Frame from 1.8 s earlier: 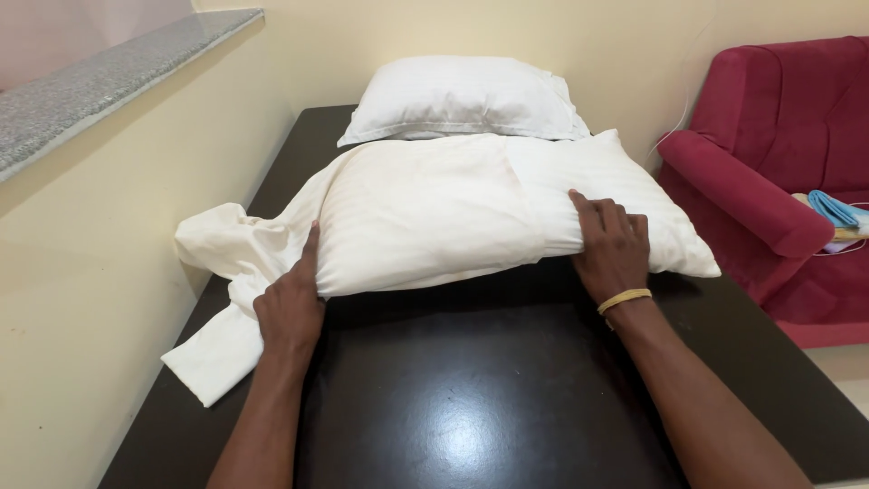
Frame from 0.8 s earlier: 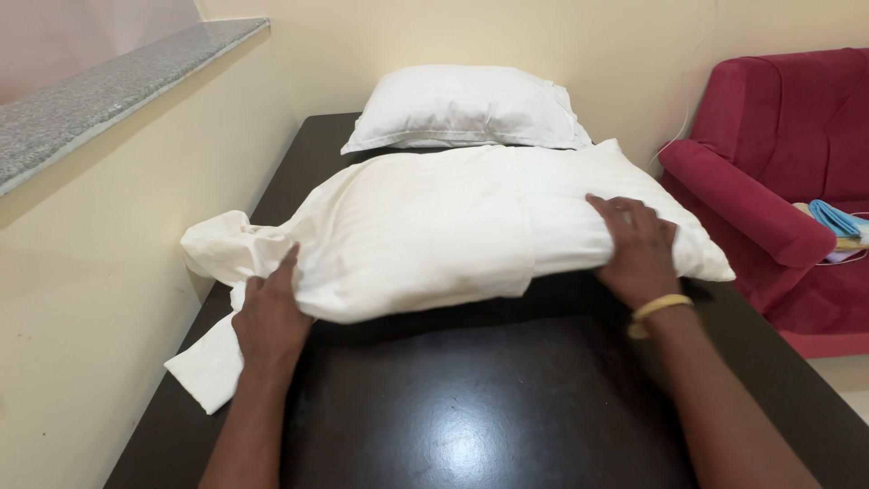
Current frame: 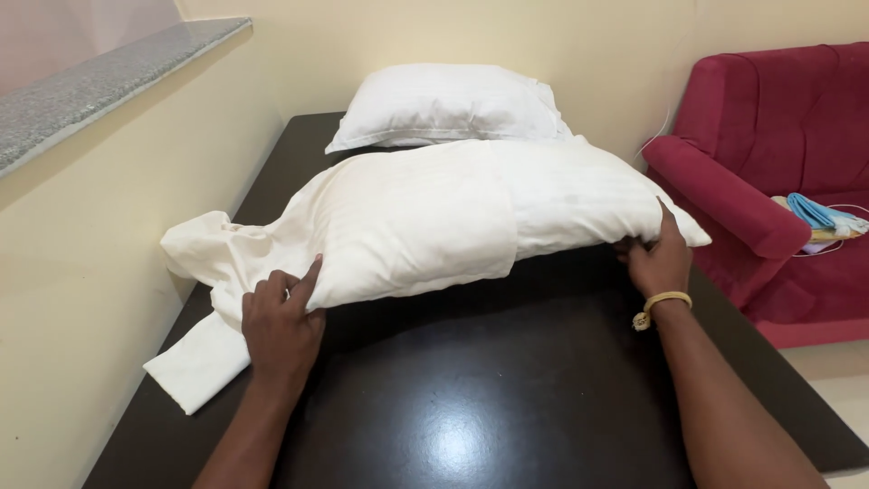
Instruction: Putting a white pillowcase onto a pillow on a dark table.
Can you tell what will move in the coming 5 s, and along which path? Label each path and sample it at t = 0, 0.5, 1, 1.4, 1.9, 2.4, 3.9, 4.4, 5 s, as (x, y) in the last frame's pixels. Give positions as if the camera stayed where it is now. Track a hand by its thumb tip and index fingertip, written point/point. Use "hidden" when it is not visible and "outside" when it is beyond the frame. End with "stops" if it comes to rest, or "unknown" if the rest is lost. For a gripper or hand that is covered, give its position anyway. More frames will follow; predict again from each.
white striped pillow: (505, 209) (529, 210) (533, 227) (535, 192) (526, 170) (498, 159) (492, 195) stops
off-white pillowcase: (394, 227) (405, 231) (370, 248) (385, 207) (381, 182) (381, 174) (404, 209) stops
left hand: (311, 312)/(323, 259) (286, 290)/(292, 255) (188, 255)/(193, 240) (234, 189)/(230, 159) (316, 234)/(324, 203) (387, 293)/(295, 210) (350, 285)/(324, 218) (336, 281)/(342, 211) (339, 283)/(314, 210)
right hand: (631, 239)/(653, 196) (723, 205)/(743, 168) (815, 201)/(844, 160) (708, 175)/(764, 136) (642, 200)/(752, 170) (597, 257)/(699, 178) (614, 244)/(650, 182) (565, 252)/(560, 194) (589, 238)/(570, 205)

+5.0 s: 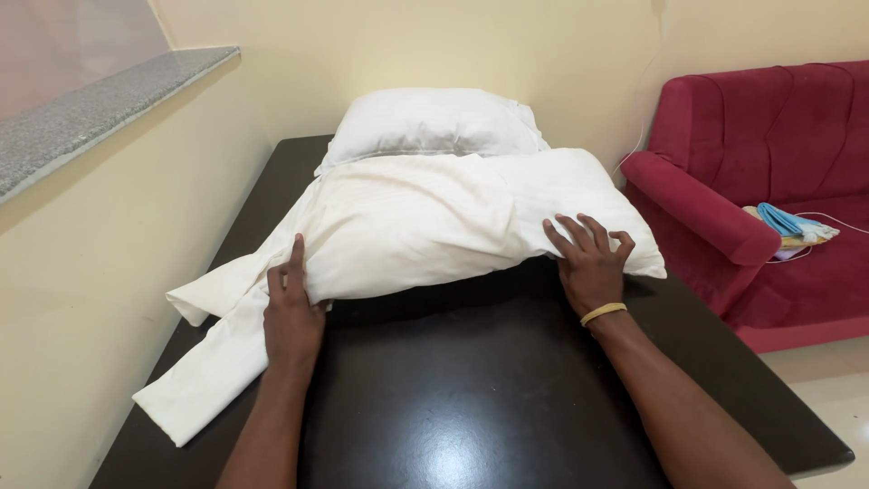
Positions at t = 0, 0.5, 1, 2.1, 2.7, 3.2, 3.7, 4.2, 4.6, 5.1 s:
white striped pillow: (478, 217) (478, 217) (475, 217) (486, 233) stops
off-white pillowcase: (390, 228) (383, 229) (372, 233) (383, 251) (382, 253) (380, 245) (383, 244) (382, 243) (391, 242) (390, 242)
left hand: (323, 307)/(296, 236) (281, 289)/(274, 226) (264, 304)/(233, 243) (291, 270)/(293, 278) (268, 272)/(252, 280) (365, 282)/(312, 228) (395, 326)/(394, 248) (359, 315)/(392, 246) (314, 305)/(326, 234) (301, 306)/(315, 240)
right hand: (566, 256)/(547, 224) (574, 256)/(551, 221) (571, 257)/(552, 222) (591, 281)/(571, 212) (587, 280)/(592, 218) (540, 294)/(551, 202) (517, 298)/(511, 218) (521, 299)/(512, 218) (549, 284)/(535, 214) (585, 267)/(563, 209)

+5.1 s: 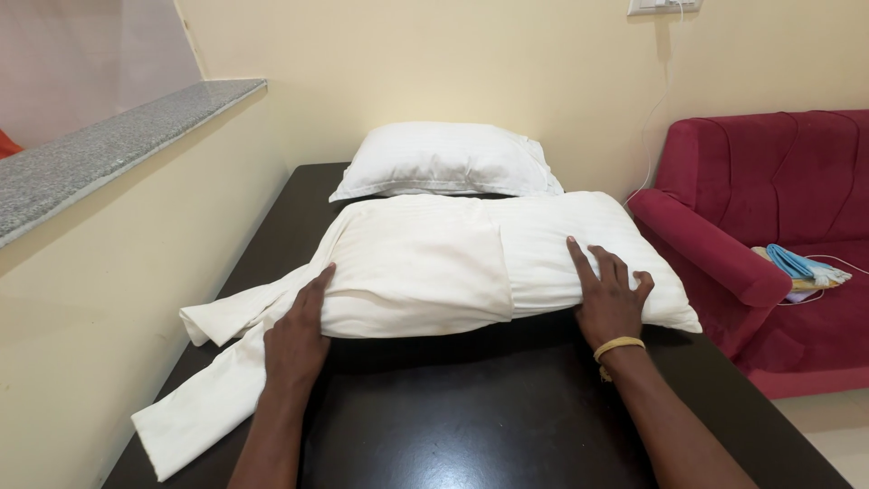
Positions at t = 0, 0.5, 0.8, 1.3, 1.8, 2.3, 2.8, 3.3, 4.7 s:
white striped pillow: (500, 261) (499, 263) (498, 261) (492, 259) (490, 262) (492, 260) (492, 259) (497, 258) (515, 248)
left hand: (310, 329)/(328, 265) (310, 330)/(324, 266) (307, 328)/(321, 269) (299, 318)/(306, 273) (321, 318)/(304, 278) (318, 320)/(308, 282) (317, 318)/(311, 281) (326, 323)/(324, 265) (313, 285)/(287, 260)
right hand: (595, 301)/(573, 242) (595, 306)/(574, 244) (598, 303)/(574, 243) (606, 299)/(582, 241) (595, 317)/(584, 248) (585, 318)/(583, 245) (585, 317)/(583, 245) (600, 295)/(586, 255) (673, 255)/(669, 223)

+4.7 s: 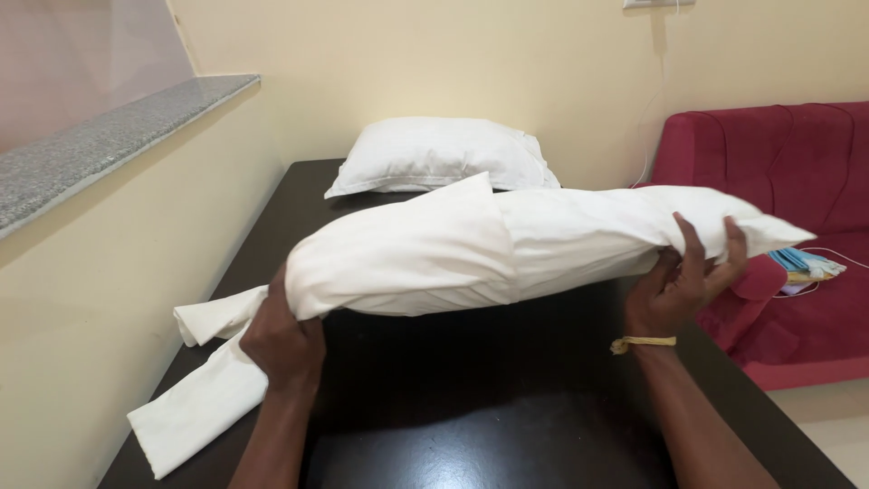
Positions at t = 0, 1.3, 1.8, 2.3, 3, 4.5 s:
white striped pillow: (519, 247) (527, 236) (526, 232) (507, 232) (506, 255) (507, 252)
off-white pillowcase: (394, 258) (390, 244) (401, 239) (402, 237) (406, 264) (399, 264)
left hand: (317, 284)/(290, 259) (308, 284)/(272, 266) (325, 303)/(307, 250) (389, 345)/(343, 264) (393, 342)/(363, 260) (289, 327)/(301, 263)
right hand: (677, 255)/(673, 223) (687, 242)/(774, 210) (700, 243)/(682, 245) (633, 267)/(673, 251) (564, 299)/(598, 241) (570, 298)/(559, 244)

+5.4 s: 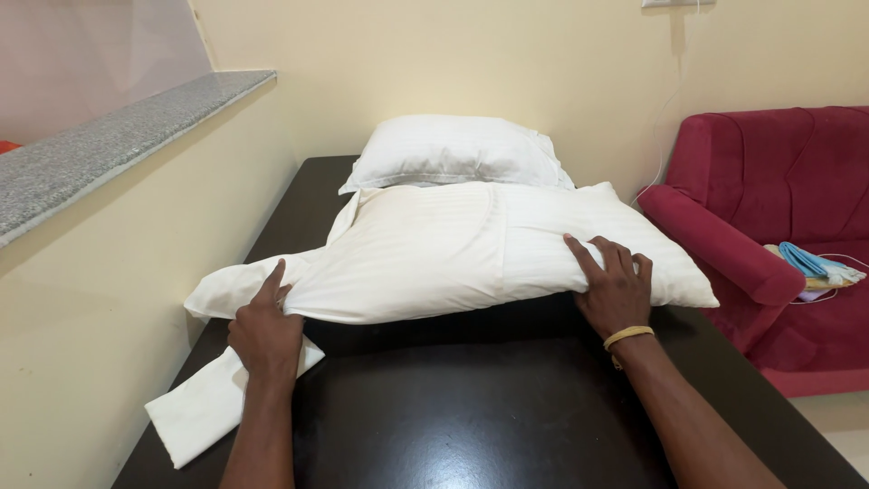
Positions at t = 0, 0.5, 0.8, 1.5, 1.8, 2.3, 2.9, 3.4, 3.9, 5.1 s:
white striped pillow: (505, 247) (501, 243) (500, 242) (508, 260) (508, 280) (497, 306) (484, 365) (493, 393) (491, 362) (489, 372)
off-white pillowcase: (391, 258) (389, 259) (392, 255) (393, 245) (394, 241) (417, 244) (458, 279) (469, 302) (473, 291) (481, 301)
left hand: (280, 316)/(280, 261) (301, 315)/(302, 268) (411, 339)/(333, 272) (364, 280)/(320, 283) (363, 283)/(323, 281) (365, 284)/(338, 270) (358, 289)/(359, 295) (347, 271)/(365, 288) (365, 259)/(371, 274) (374, 241)/(377, 256)
right hand: (579, 284)/(570, 235) (561, 299)/(563, 234) (549, 300)/(541, 238) (540, 318)/(508, 271) (492, 353)/(488, 322) (424, 406)/(435, 396) (329, 473)/(358, 462) outside (360, 482)/(354, 457) (373, 442)/(384, 436)

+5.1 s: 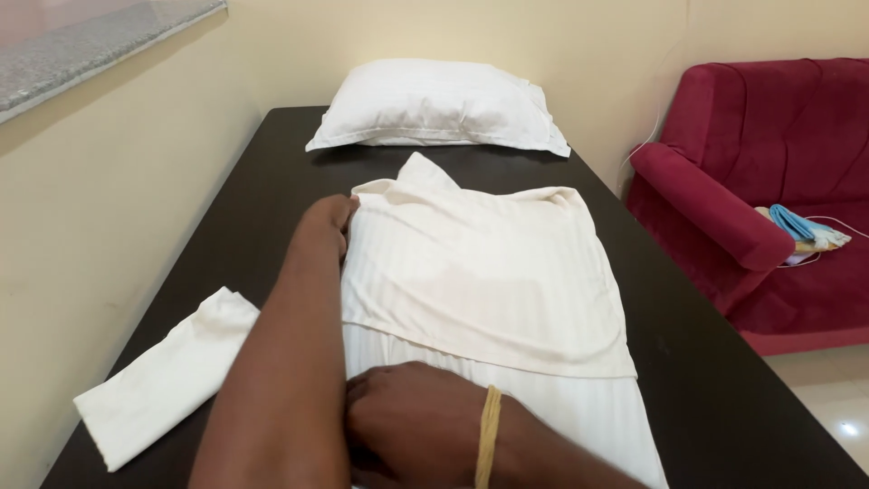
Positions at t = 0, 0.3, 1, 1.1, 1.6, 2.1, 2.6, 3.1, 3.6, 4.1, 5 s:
white striped pillow: (492, 360) (502, 351) (498, 370) (497, 369) (503, 366) (510, 350) (494, 353) (494, 361) (489, 355) (482, 347) (479, 346)
off-white pillowcase: (478, 272) (484, 265) (483, 274) (482, 273) (483, 265) (488, 251) (468, 254) (470, 260) (469, 256) (461, 251) (460, 249)
left hand: (356, 199)/(359, 217) (352, 189)/(365, 204) (364, 200)/(357, 220) (358, 203)/(354, 224) (365, 205)/(355, 205) (379, 220)/(374, 228) (335, 257)/(326, 285) (347, 281)/(337, 286) (342, 270)/(342, 278) (342, 256)/(337, 256) (335, 290)/(331, 299)
right hand: (351, 470)/(366, 456) (379, 465)/(383, 450) (567, 188)/(567, 182) (566, 183)/(574, 183) (565, 166)/(571, 170) (567, 142)/(574, 146) (560, 202)/(580, 192) (572, 214)/(577, 208) (578, 220)/(582, 208) (567, 207)/(570, 201) (575, 243)/(577, 234)

